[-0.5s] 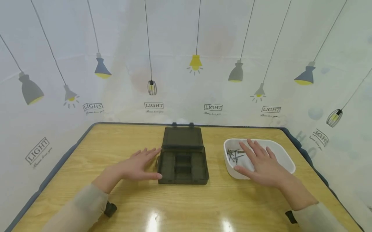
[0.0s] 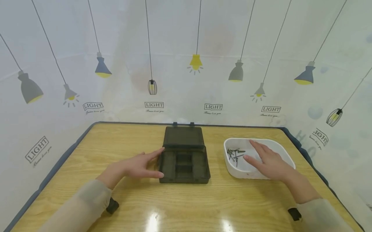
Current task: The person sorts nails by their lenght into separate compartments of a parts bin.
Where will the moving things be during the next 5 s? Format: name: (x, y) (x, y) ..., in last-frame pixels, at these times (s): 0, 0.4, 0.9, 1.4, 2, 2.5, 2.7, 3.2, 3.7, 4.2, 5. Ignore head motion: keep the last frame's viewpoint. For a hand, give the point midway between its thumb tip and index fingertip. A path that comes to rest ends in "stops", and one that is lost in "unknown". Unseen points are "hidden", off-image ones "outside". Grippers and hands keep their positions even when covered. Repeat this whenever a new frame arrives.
long metal nail: hidden hidden (240, 156) (240, 156) (240, 157) (239, 154) (239, 150) (231, 145) (209, 148) (188, 153) (175, 158)
right hand: (244, 147) (243, 147) (240, 153) (237, 155) (238, 156) (238, 154) (239, 150) (232, 146) (210, 148) (189, 154) (176, 154)

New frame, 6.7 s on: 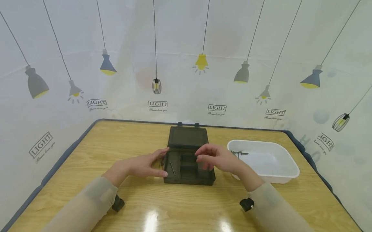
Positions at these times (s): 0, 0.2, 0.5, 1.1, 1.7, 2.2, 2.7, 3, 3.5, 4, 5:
long metal nail: hidden hidden hidden (239, 165) (239, 165) (240, 163) (240, 163) (240, 163) (241, 160) (235, 146) (193, 151)
right hand: (198, 154) (210, 151) (233, 148) (238, 159) (238, 162) (239, 162) (239, 161) (239, 161) (240, 158) (234, 145) (195, 151)

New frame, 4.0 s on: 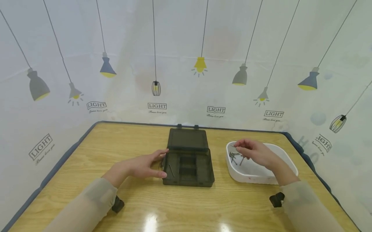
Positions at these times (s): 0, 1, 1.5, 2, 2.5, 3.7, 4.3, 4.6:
long metal nail: (234, 148) (193, 153) (182, 161) (180, 162) (174, 168) stops
right hand: (233, 147) (194, 153) (184, 157) (182, 158) (182, 157) (241, 160) stops

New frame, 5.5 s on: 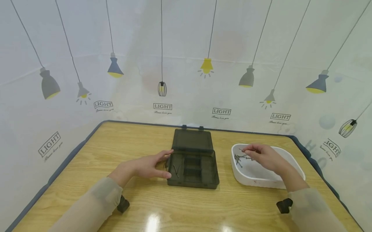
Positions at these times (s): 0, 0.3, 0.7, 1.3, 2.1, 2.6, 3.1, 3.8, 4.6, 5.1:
long metal nail: (242, 151) (231, 145) (212, 150) (197, 157) (185, 162) (183, 165) (179, 167) stops
right hand: (241, 150) (230, 147) (212, 151) (197, 155) (186, 158) (185, 161) (188, 160) (237, 156) (239, 160) (241, 162)

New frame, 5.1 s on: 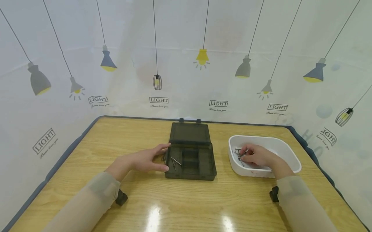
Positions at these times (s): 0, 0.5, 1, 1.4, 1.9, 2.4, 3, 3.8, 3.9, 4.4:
long metal nail: hidden (240, 155) (241, 156) (241, 155) (241, 147) (221, 145) (185, 152) (180, 158) (175, 164) (175, 164)
right hand: (238, 155) (239, 154) (239, 156) (239, 155) (238, 143) (220, 141) (186, 148) (181, 152) (182, 152) (211, 143)

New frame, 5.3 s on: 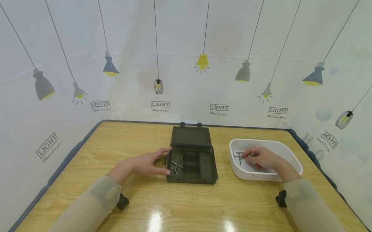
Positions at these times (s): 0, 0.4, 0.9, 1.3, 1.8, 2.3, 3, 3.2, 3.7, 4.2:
metal nail: hidden hidden (248, 157) (246, 158) (244, 160) (244, 160) (239, 152) (237, 149) (218, 151) (191, 159)
right hand: (241, 157) (241, 158) (241, 159) (242, 160) (242, 161) (242, 160) (237, 149) (234, 145) (216, 146) (192, 154)

